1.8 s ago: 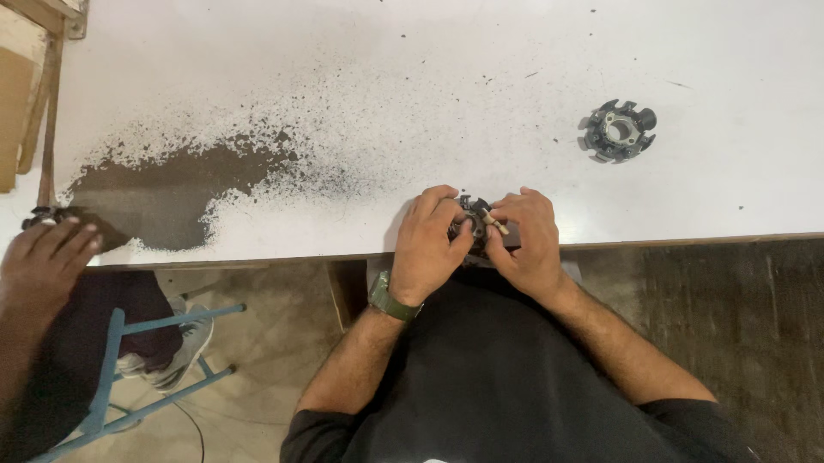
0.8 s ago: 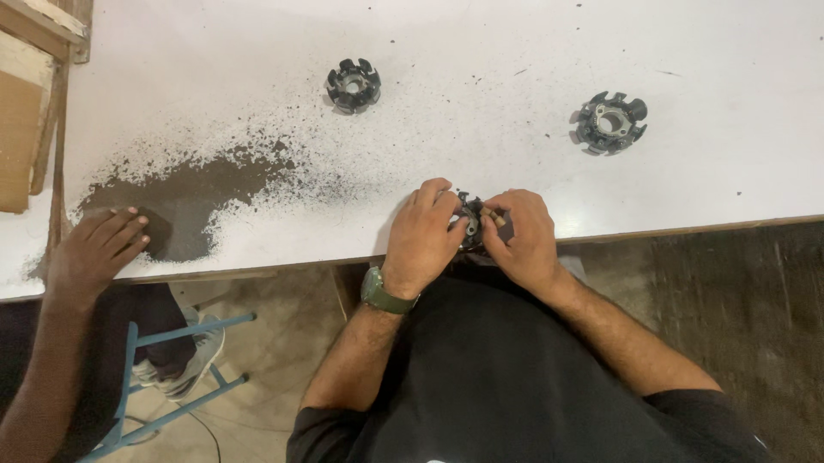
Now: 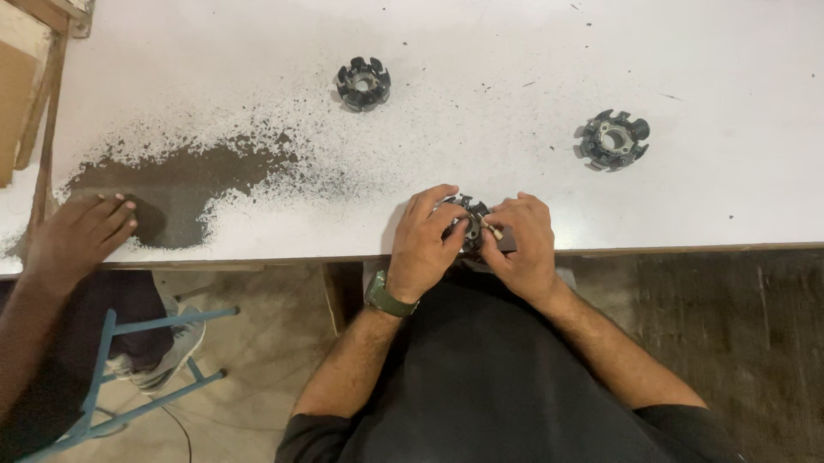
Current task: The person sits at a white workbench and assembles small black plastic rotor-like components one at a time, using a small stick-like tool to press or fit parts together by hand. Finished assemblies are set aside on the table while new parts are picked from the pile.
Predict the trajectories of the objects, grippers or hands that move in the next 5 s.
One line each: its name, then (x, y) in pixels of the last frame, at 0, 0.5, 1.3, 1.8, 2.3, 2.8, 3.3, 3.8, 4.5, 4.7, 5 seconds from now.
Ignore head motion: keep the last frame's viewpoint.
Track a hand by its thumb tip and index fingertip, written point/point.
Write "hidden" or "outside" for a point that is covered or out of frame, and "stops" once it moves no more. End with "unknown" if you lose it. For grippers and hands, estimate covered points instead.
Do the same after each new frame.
black toothed stator core: (466, 226) (465, 232) (463, 232) (464, 235) stops
left hand: (464, 224)/(463, 213) (464, 231)/(463, 222) (464, 231)/(456, 230) (464, 233)/(456, 231) (452, 226)/(445, 204) (449, 226)/(449, 216) (453, 229)/(453, 217) (451, 234)/(452, 221) stops
right hand: (485, 231)/(490, 219) (480, 235)/(482, 225) (479, 237)/(482, 228) (478, 238)/(478, 231) (491, 228)/(497, 217) (483, 230)/(487, 222) (482, 239)/(486, 232) (477, 241)/(476, 232) stops

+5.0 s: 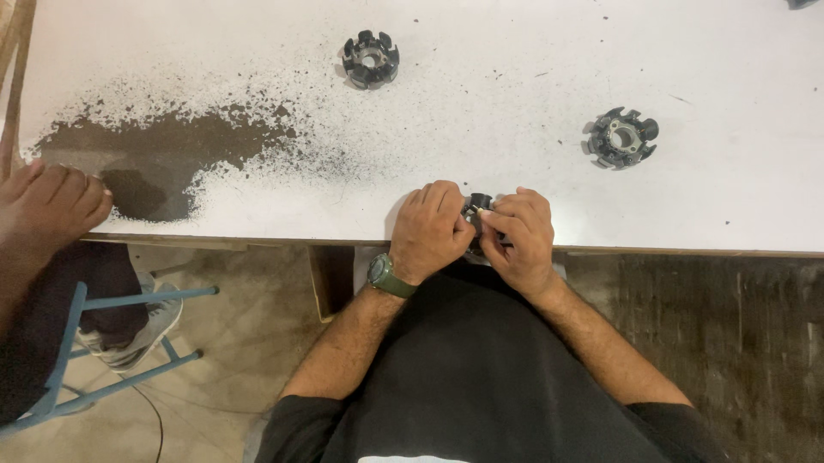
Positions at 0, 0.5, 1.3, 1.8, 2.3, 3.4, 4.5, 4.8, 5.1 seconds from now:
black toothed stator core: (472, 221) (520, 152) stops
black toothed stator core: (369, 59) (369, 59) (369, 59) (363, 56) (392, 111) (454, 216) (445, 216) (450, 217) (458, 216)
small blade with yellow tape: (485, 215) (487, 238) (468, 213) (460, 212) (454, 212) (483, 216) (485, 215) (485, 216) (480, 226)
left hand: (457, 214)/(457, 205) (423, 191)/(425, 184) (441, 218)/(440, 216) (364, 58)/(323, 22) outside/(299, 15) (457, 225)/(458, 203) (419, 208)/(407, 208) (444, 218)/(438, 198) (457, 218)/(456, 205)
right hand: (484, 221)/(486, 216) (490, 241)/(493, 242) (478, 225)/(477, 210) (469, 228)/(468, 210) (465, 225)/(462, 208) (485, 225)/(489, 217) (474, 217)/(484, 206) (475, 218)/(484, 207) (474, 228)/(482, 216)

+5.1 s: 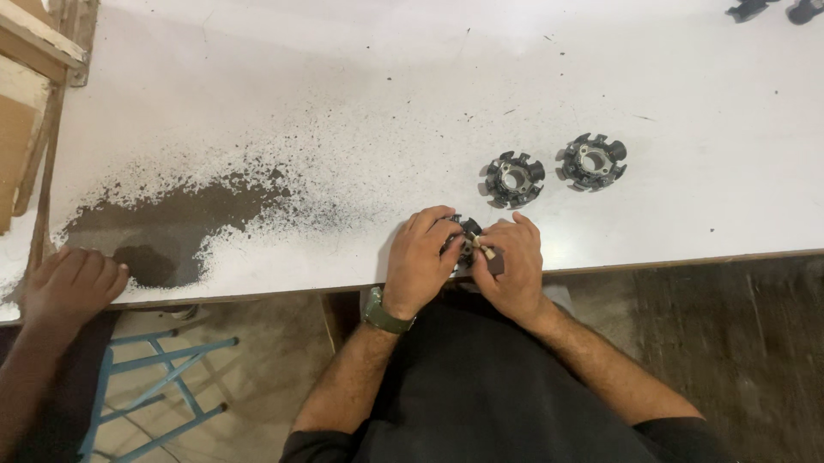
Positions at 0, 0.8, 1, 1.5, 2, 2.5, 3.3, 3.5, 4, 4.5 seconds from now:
small blade with yellow tape: (484, 248) (484, 242) (482, 241) (479, 240) (481, 241) (481, 240) (488, 232) (494, 226) (484, 229) (477, 238)
left hand: (461, 243)/(458, 231) (458, 238)/(454, 229) (456, 237)/(454, 229) (463, 241)/(456, 233) (458, 238)/(451, 237) (460, 236)/(452, 236) (453, 225)/(444, 227) (415, 210)/(404, 194) (449, 228)/(448, 217) (450, 237)/(450, 223)
right hand: (479, 251)/(484, 239) (480, 245)/(483, 233) (478, 245)/(480, 233) (477, 242)/(477, 232) (476, 243)/(480, 233) (479, 243)/(480, 232) (485, 235)/(488, 225) (491, 230)/(495, 221) (481, 233)/(486, 226) (474, 241)/(478, 232)

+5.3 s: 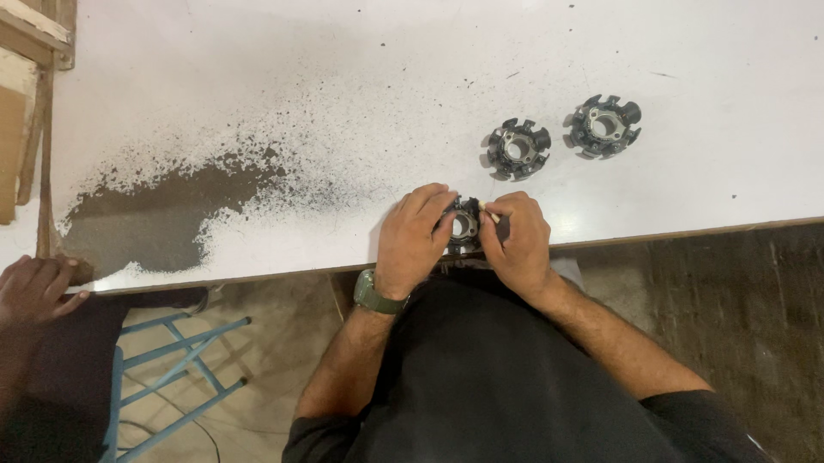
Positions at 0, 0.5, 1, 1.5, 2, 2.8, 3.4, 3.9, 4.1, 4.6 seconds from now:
small blade with yellow tape: (491, 215) (491, 215) (492, 214) (487, 231) (489, 230) (486, 231) (478, 224) (480, 226) (479, 226) (474, 222)
left hand: (450, 217)/(450, 201) (451, 215)/(449, 202) (459, 217)/(463, 206) (456, 225)/(456, 214) (450, 231)/(450, 222) stops
right hand: (484, 213)/(491, 207) (485, 214)/(491, 207) (488, 215)/(492, 208) (485, 235)/(487, 225) (485, 230)/(489, 225) (482, 232)/(484, 226) (479, 233)/(481, 226) (481, 230)/(486, 227) (480, 230)/(483, 227) (475, 228)/(479, 224)

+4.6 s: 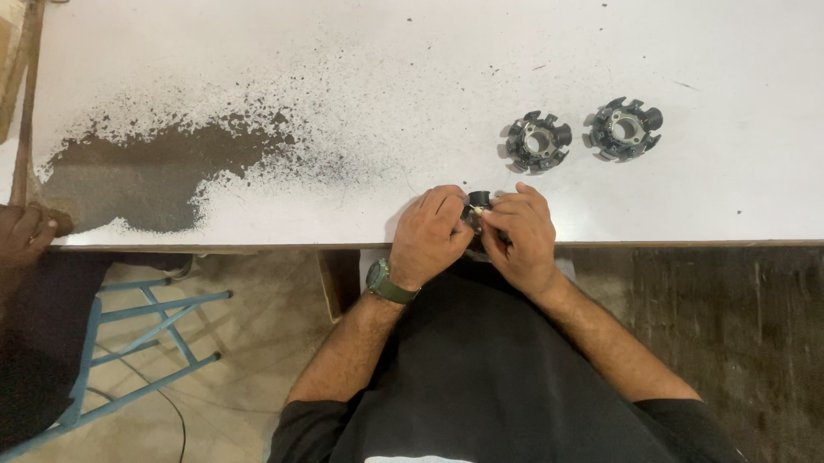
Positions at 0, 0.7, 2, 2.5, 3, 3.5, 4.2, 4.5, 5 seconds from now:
black toothed stator core: (537, 143) (537, 143) (532, 154) (627, 124) (630, 117) (628, 117) (605, 127) (584, 138) (600, 131)
black toothed stator core: (474, 220) (479, 221) (539, 145) (641, 113) (641, 107) (642, 106) (620, 116) (596, 125) (619, 117)
black toothed stator core: (624, 129) (624, 129) (624, 129) hidden hidden hidden (586, 136) (568, 147) (580, 142)
small blade with yellow tape: (483, 213) (525, 191) (421, 133) stops
left hand: (458, 217)/(459, 208) (368, 187)/(343, 162) (388, 193)/(359, 166) (389, 196)/(363, 169) (389, 198)/(366, 171) (395, 192)/(376, 170) (404, 190)/(388, 169) (486, 200)/(479, 170) (557, 164)/(550, 151)
right hand: (482, 219)/(488, 216) (527, 196)/(540, 187) (512, 178)/(537, 155) (592, 140)/(633, 117) (599, 131)/(634, 111) (590, 140)/(637, 105) (568, 153)/(618, 120) (548, 163)/(591, 129) (572, 154)/(616, 125)

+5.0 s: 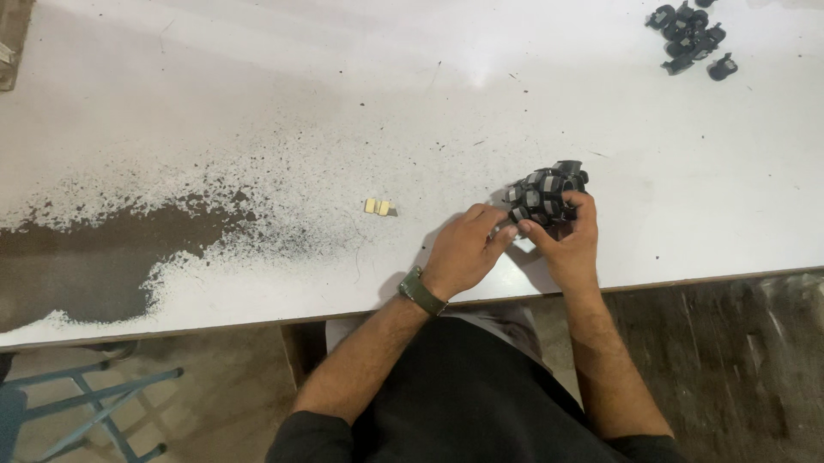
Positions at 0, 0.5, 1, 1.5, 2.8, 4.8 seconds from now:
black toothed stator core: (545, 201) (560, 199) (524, 218) (605, 198) (503, 203) (758, 140)
black toothed stator core: (559, 188) (574, 185) (529, 207) (612, 181) (511, 192) (777, 130)
black toothed stator core: (528, 210) (511, 215) (517, 228) (598, 213) (497, 213) (739, 151)
left hand: (510, 233)/(502, 219) (457, 223)/(446, 224) (465, 235)/(460, 220) (513, 223)/(504, 202) (295, 304)/(281, 284) unknown
right hand: (522, 221)/(557, 194) (530, 213)/(566, 195) (497, 235)/(527, 207) (572, 199)/(621, 194) (480, 224)/(511, 189) (596, 213)/(664, 195)

